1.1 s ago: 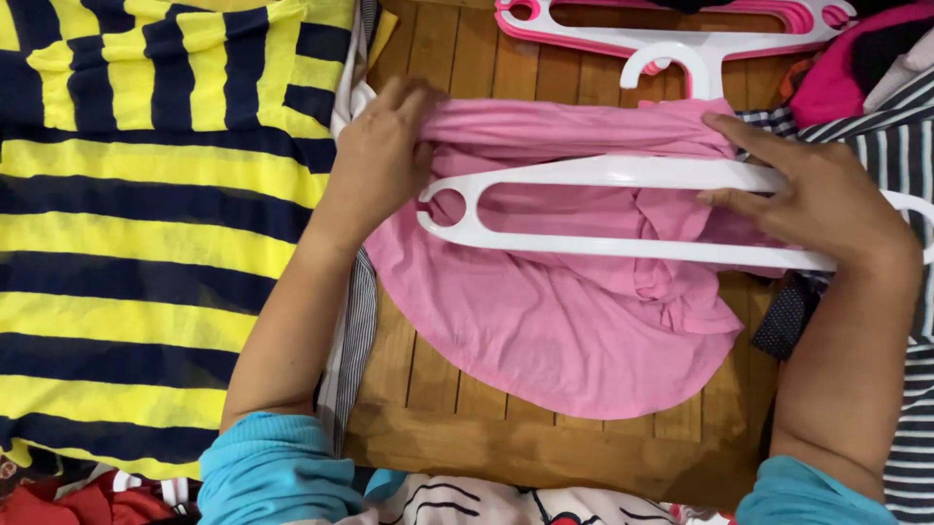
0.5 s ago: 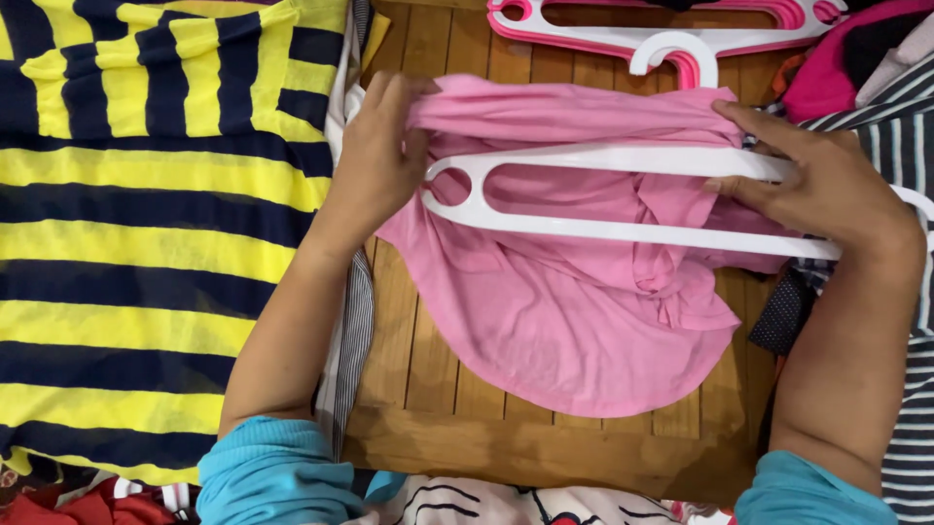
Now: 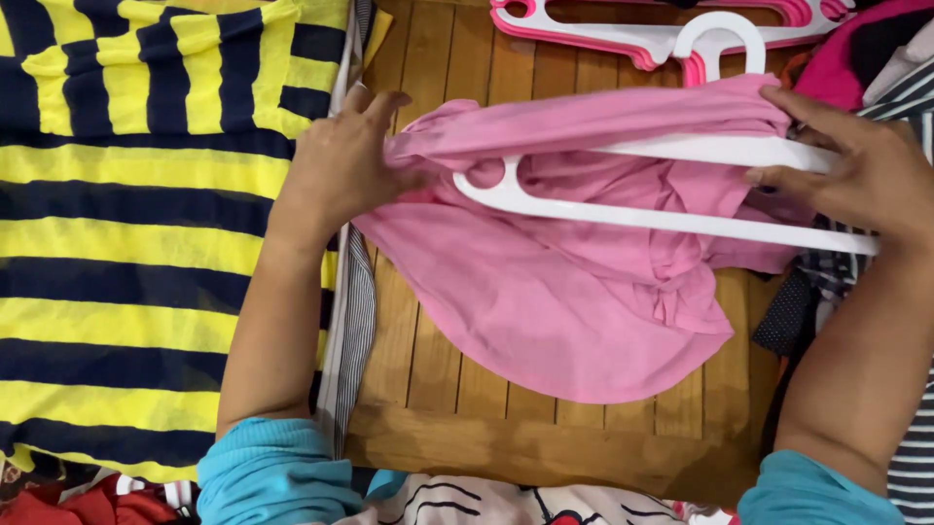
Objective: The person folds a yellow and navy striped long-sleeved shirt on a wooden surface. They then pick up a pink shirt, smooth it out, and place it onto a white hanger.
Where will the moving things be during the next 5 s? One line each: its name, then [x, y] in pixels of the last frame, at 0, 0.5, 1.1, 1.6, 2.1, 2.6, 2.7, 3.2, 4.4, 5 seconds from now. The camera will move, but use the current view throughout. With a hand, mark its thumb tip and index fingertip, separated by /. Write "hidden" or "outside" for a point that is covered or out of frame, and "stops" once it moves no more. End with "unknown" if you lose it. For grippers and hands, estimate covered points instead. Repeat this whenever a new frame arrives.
pink shirt: [562, 248] [559, 226] [560, 230] [556, 224] [567, 217] [562, 228] [559, 220] [572, 203] [570, 232] [559, 235]
white plastic hanger: [730, 150] [749, 135] [702, 172] [705, 172] [752, 139] [712, 147] [724, 141] [780, 132] [712, 167] [683, 183]
left hand: [425, 166]/[410, 101] [400, 151]/[410, 145] [438, 102]/[444, 110] [421, 127]/[453, 90] [479, 165]/[485, 140] [533, 245]/[515, 236] [506, 195]/[488, 158] [486, 161]/[483, 167] [501, 210]/[505, 208] [499, 171]/[502, 163]
right hand: [756, 180]/[768, 87] [758, 165]/[785, 71] [734, 196]/[734, 105] [742, 199]/[736, 111] [755, 162]/[777, 78] [694, 167]/[708, 88] [707, 161]/[727, 80] [760, 151]/[791, 63] [703, 190]/[705, 109] [667, 203]/[663, 140]

